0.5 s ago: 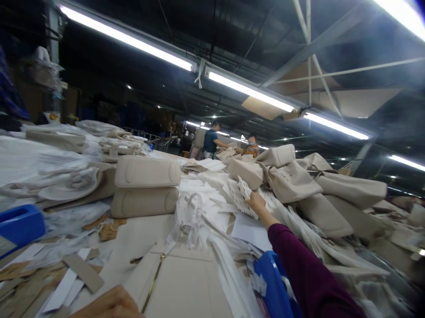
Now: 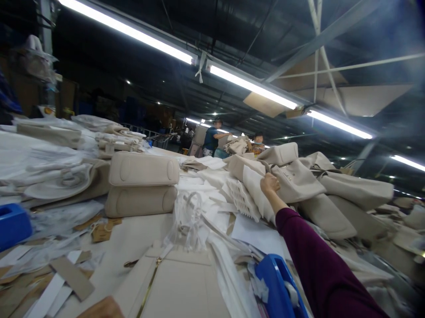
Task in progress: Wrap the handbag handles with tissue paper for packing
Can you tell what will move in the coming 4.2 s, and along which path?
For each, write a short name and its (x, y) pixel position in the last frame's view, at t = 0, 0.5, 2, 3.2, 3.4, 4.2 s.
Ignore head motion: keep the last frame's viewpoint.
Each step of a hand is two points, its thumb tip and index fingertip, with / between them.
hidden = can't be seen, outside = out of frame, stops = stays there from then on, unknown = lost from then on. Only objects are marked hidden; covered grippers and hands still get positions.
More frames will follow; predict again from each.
beige handbag: hidden outside outside (172, 308) outside outside
white foam wrapping sheet: (258, 193) hidden (163, 312) (176, 289) (175, 294) (182, 294)
tissue-wrapped bag strap: (229, 278) (229, 278) (229, 278) (229, 278) (229, 278) (197, 228)

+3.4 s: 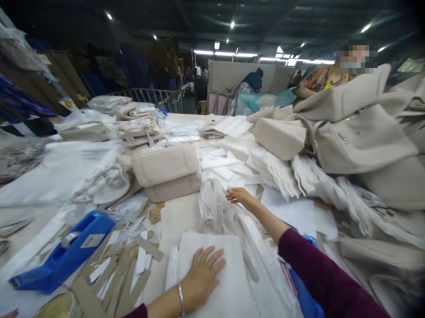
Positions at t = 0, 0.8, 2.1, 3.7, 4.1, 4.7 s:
beige handbag: (211, 284) outside stops
white foam wrapping sheet: (212, 274) (217, 282) stops
tissue-wrapped bag strap: (249, 243) (221, 246) (348, 254) (229, 222) (240, 222) (243, 228)
right hand: (227, 189)/(227, 195) (220, 280)/(205, 264) unknown

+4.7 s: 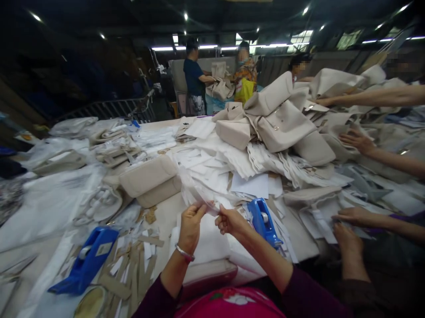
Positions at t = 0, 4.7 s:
tissue-wrapped bag strap: (207, 205) (208, 223)
left hand: (207, 205)/(210, 202) (206, 206)/(212, 214)
right hand: (218, 208)/(214, 218) (211, 234)/(211, 232)

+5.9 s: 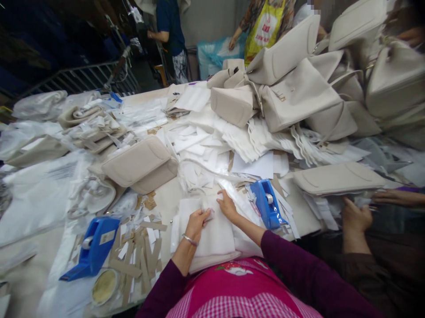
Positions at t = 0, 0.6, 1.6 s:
tissue-wrapped bag strap: (211, 208) (212, 218) (221, 235)
right hand: (219, 200)/(218, 194) (223, 201)/(220, 192) (228, 250)/(223, 251)

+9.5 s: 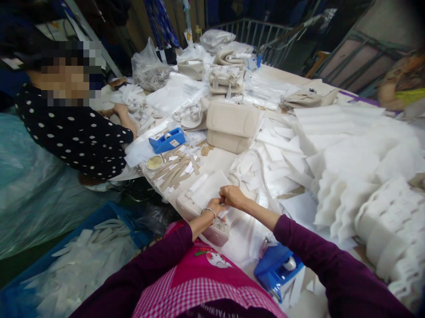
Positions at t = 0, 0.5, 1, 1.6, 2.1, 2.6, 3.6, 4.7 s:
tissue-wrapped bag strap: (224, 207) (223, 208) (229, 204) (235, 205) (237, 209) (241, 214) (236, 210) (235, 208)
right hand: (225, 201)/(224, 201) (233, 209)/(223, 207) (248, 208)/(240, 199) (233, 251)/(236, 236) (234, 231)/(241, 212) (232, 235)/(238, 214) (233, 235)/(238, 214) (238, 229)/(241, 211)

